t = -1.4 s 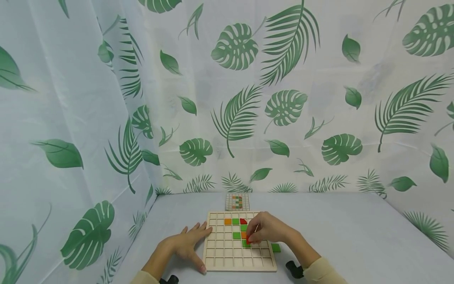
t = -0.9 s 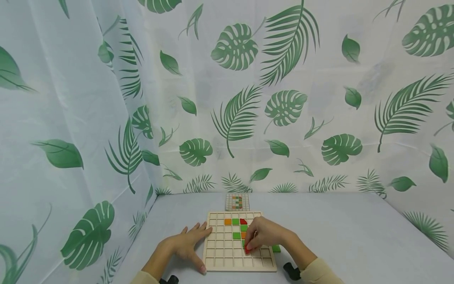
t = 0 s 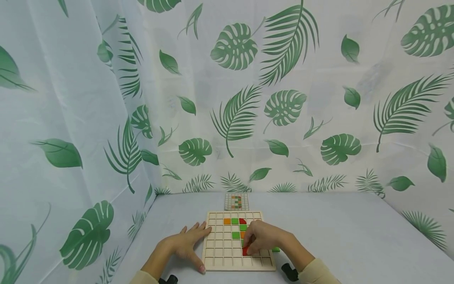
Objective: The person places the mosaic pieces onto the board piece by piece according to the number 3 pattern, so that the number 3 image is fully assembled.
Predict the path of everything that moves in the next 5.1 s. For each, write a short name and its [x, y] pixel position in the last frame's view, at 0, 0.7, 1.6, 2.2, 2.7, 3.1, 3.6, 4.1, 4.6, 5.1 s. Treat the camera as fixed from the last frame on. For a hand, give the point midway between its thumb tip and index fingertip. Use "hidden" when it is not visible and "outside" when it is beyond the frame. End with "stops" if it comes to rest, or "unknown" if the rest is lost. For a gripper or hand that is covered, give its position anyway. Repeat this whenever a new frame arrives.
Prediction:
green square mosaic tile: [276, 249] [276, 249] [276, 249] [276, 249] [276, 249] [276, 249] [274, 247] [272, 246] [271, 239] [264, 229]
right hand: [253, 250] [252, 251] [259, 235] [265, 231] [271, 231] [275, 234] [282, 245] [281, 246] [279, 239] [269, 228]

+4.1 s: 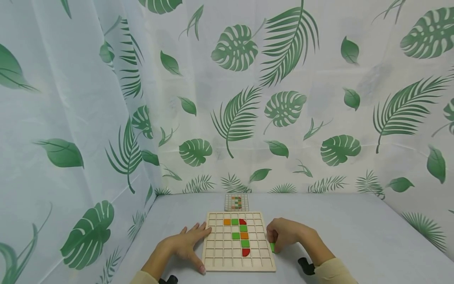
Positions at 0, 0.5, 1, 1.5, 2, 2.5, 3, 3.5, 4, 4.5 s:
green square mosaic tile: [272, 247] [271, 239] [264, 230] [253, 228] [244, 230] [238, 239] [237, 250] stops
right hand: [281, 247] [279, 239] [269, 228] [258, 225] [249, 227] [244, 237] [242, 246] [242, 247] [242, 249] [243, 252]

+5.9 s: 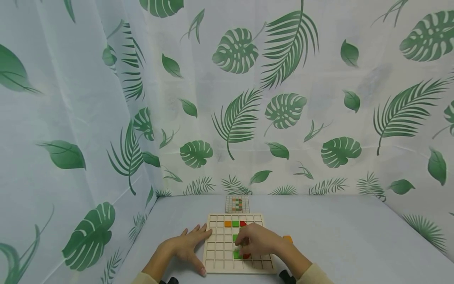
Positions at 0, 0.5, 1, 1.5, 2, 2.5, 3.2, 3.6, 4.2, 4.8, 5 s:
orange square mosaic tile: [288, 239] [288, 239] [288, 239] [288, 239] [288, 239] [288, 239] [286, 239] [284, 237] [274, 230] [253, 224] [247, 223]
right hand: [244, 249] [256, 233] [266, 229] [274, 230] [281, 230] [288, 234] [294, 239] [292, 238] [280, 229] [257, 221] [251, 221]

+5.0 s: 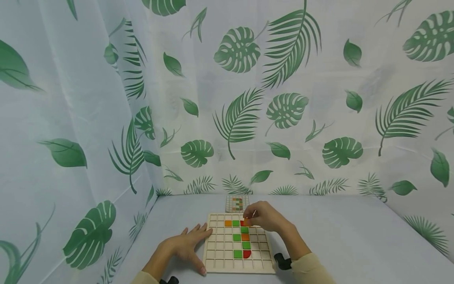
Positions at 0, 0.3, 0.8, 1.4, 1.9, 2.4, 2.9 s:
orange square mosaic tile: [248, 222] [239, 223] [232, 236] [229, 247] [229, 251] [229, 254] hidden
right hand: [252, 221] [244, 221] [237, 233] [235, 244] [234, 248] [235, 253] unknown

